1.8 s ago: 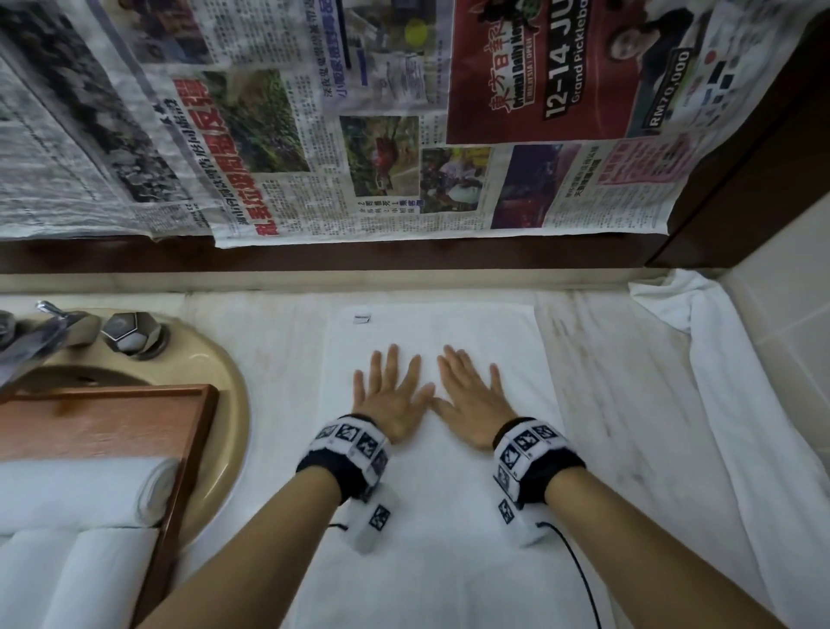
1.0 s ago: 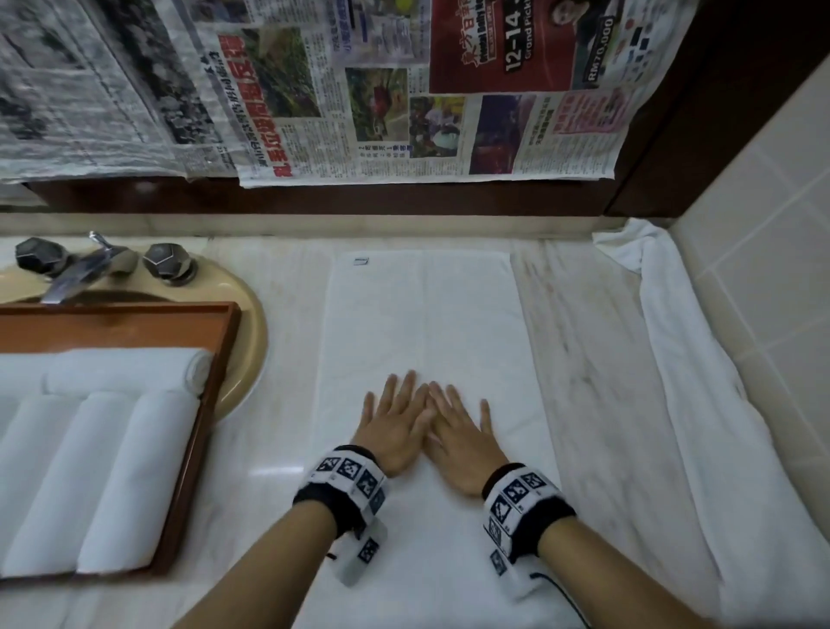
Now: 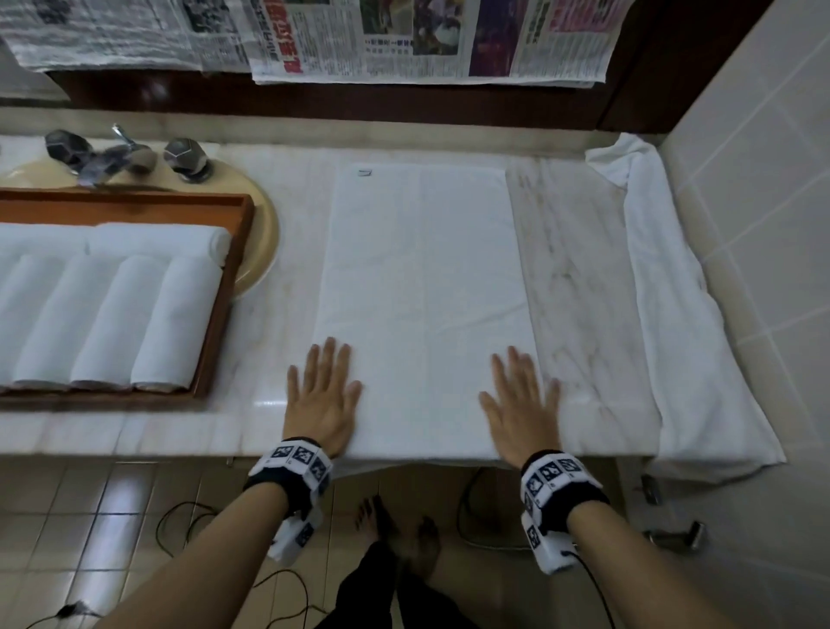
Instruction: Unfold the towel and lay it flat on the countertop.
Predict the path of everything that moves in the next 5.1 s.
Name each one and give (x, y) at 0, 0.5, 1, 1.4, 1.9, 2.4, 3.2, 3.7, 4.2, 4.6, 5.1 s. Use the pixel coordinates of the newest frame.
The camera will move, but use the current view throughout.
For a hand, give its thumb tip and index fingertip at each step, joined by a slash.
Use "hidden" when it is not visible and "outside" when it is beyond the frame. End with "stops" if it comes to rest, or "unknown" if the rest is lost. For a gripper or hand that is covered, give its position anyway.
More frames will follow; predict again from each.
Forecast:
white hand towel: (423, 327) (423, 327) (423, 327) (423, 327) (414, 328) (410, 327) (379, 338) (380, 338) (381, 344) (375, 338) (383, 341)
left hand: (356, 381)/(342, 346) (402, 316)/(395, 293) (388, 233)/(380, 216) (362, 221)/(360, 200) (404, 193)/(400, 208) (431, 197)/(430, 220) (336, 229)/(337, 243) (331, 227)/(332, 239) (331, 230)/(332, 243) (332, 230)/(330, 246) (389, 332)/(405, 325)
right hand: (484, 391)/(501, 357) (417, 328)/(423, 297) (434, 239)/(435, 214) (497, 177)/(494, 166) (442, 141)/(434, 135) (433, 118)/(421, 122) (375, 162)/(366, 162) (376, 160)/(377, 161) (363, 225)/(343, 207) (384, 222)/(381, 197) (413, 298)/(403, 289)

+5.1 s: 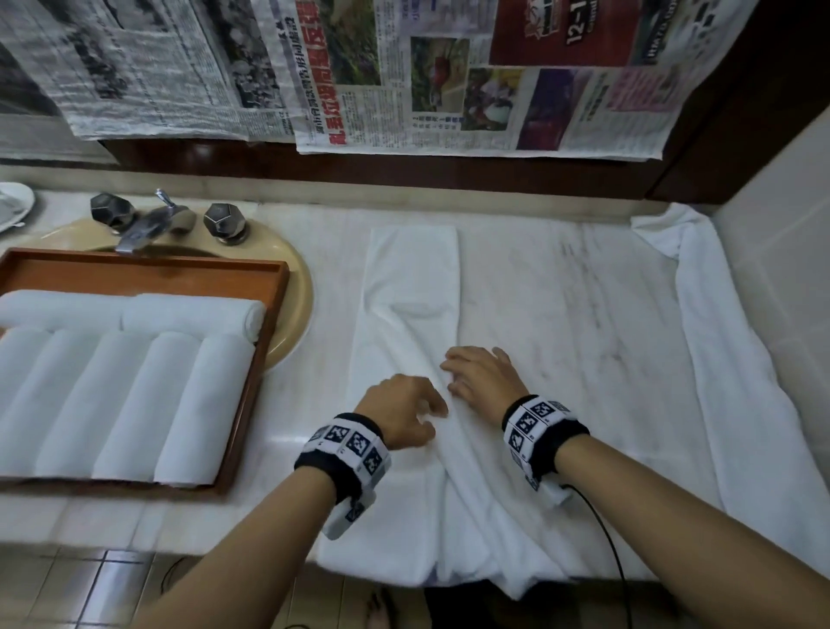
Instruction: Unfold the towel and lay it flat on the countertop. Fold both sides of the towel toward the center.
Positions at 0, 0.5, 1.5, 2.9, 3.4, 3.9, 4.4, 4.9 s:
white hand towel: (412, 409) (405, 410) (405, 415) (399, 426) (399, 423) stops
left hand: (429, 426)/(445, 417) (395, 491)/(417, 480) (378, 552)/(352, 529) (333, 524)/(324, 537) (334, 527)/(322, 539) (336, 532)/(327, 545) (349, 518)/(326, 494) (342, 496)/(324, 476)
right hand: (452, 381)/(441, 367) (439, 405)/(443, 368) (444, 434)/(458, 428) (428, 515)/(439, 522) (422, 519)/(448, 494) (439, 516)/(458, 494) (438, 518)/(430, 492) (438, 513)/(425, 493)

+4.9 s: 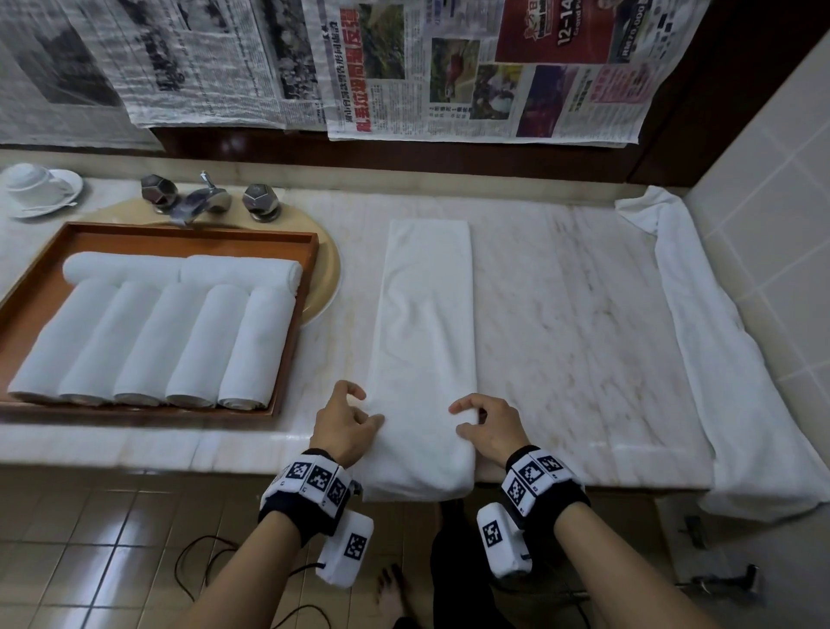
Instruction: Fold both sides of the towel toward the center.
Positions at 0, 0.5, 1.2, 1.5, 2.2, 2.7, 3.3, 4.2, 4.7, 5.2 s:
white hand towel: (424, 372) (420, 372) (417, 376) (418, 374) (415, 370) (415, 358) (423, 341) (438, 316) (441, 329) (441, 329)
left hand: (378, 419)/(361, 404) (391, 444)/(361, 419) (355, 433)/(353, 413) (370, 415)/(357, 385) (367, 362)/(354, 355) (372, 321)/(357, 316) (414, 281)/(395, 259) (442, 278)/(440, 252) (398, 335)/(390, 307) (381, 370)/(379, 345)
right hand: (461, 432)/(450, 415) (454, 425)/(449, 413) (456, 423)/(445, 408) (457, 424)/(443, 406) (444, 378)/(440, 364) (451, 330)/(445, 321) (445, 312)/(461, 283) (449, 285)/(453, 258) (481, 338)/(495, 311) (467, 357)/(464, 325)

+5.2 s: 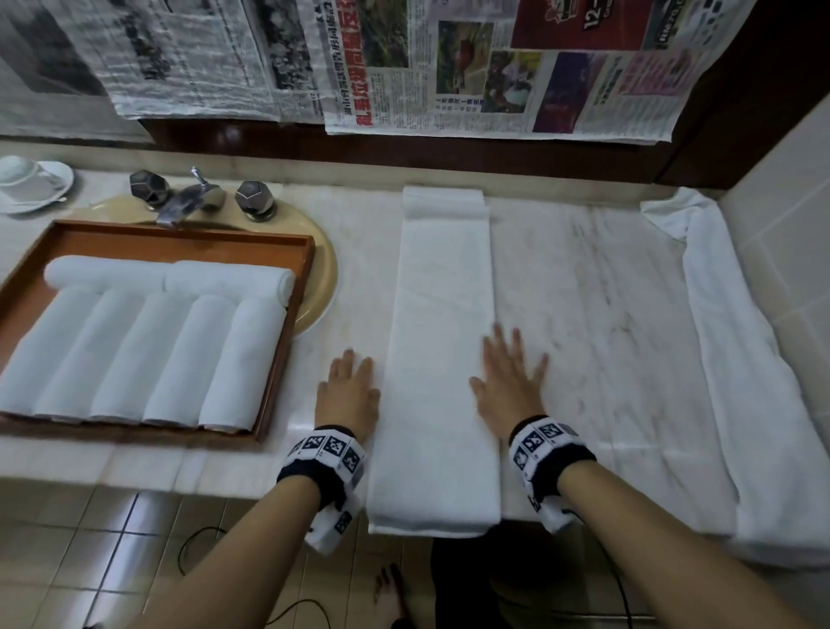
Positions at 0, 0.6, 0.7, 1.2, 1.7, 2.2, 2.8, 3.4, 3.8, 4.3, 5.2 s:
left hand: (376, 390)/(374, 361) (386, 418)/(389, 402) (386, 419)/(388, 403) (383, 412)/(380, 428) (379, 422)/(374, 441) (385, 431)/(371, 445) (445, 347)/(429, 320) (422, 290)/(391, 278) (426, 290)/(411, 269) (427, 273)/(423, 247) (423, 400)/(417, 362)
right hand: (468, 379)/(467, 343) (393, 378)/(392, 384) (394, 373)/(391, 381) (400, 349)/(390, 359) (390, 347)/(388, 359) (392, 345)/(387, 357) (449, 354)/(464, 322) (466, 329)/(464, 311) (467, 328)/(472, 303) (460, 281)/(472, 257) (458, 412)/(471, 374)

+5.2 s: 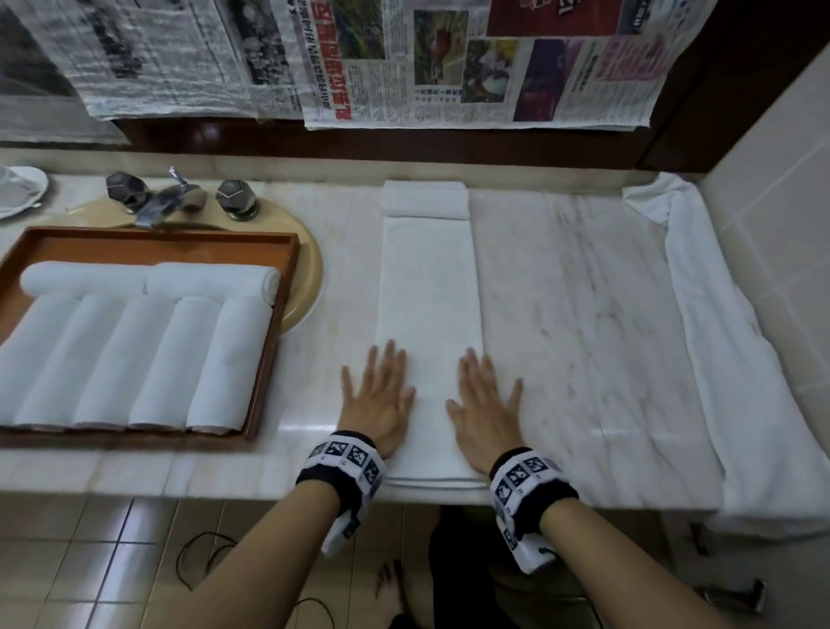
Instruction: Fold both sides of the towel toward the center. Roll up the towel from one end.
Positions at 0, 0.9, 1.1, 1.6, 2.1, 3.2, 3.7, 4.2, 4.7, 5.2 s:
left hand: (414, 392)/(406, 355) (392, 421)/(369, 384) (427, 385)/(410, 352) (387, 321)/(358, 307) (440, 249)/(421, 235) (400, 419)/(396, 380) (407, 488)/(400, 464) (379, 465)/(386, 457) (378, 451)/(382, 450) (399, 464)/(393, 451)
right hand: (448, 403)/(460, 364) (464, 423)/(494, 388) (440, 395)/(454, 359) (458, 333)/(483, 310) (444, 283)/(457, 255) (458, 412)/(471, 372) (451, 489)/(455, 469) (479, 466)/(473, 462) (483, 454)/(482, 458) (466, 486)/(471, 478)

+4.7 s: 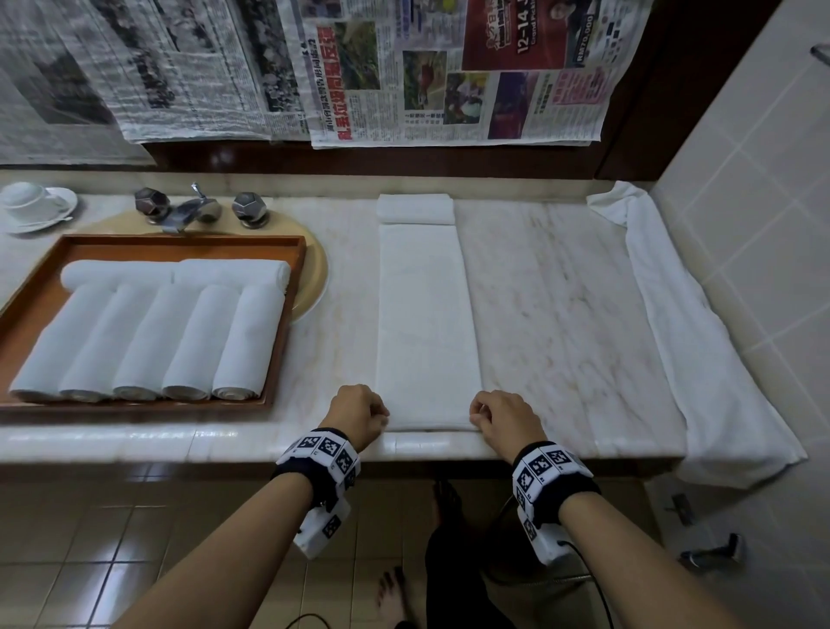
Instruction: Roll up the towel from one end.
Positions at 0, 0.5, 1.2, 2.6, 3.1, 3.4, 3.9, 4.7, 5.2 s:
left hand: (381, 414)/(385, 414) (401, 424)/(395, 416) (381, 406)/(387, 402) (396, 399)/(395, 391) (400, 401)/(405, 398) (408, 400)/(406, 387) (405, 401)/(406, 392) (408, 399)/(414, 387) (408, 392)/(411, 392)
right hand: (475, 413)/(474, 417) (461, 442)/(465, 434) (472, 405)/(466, 403) (473, 404)/(464, 399) (461, 407)/(459, 406) (470, 428)/(458, 410) (468, 399)/(458, 396) (457, 411)/(447, 398) (454, 401)/(442, 388)

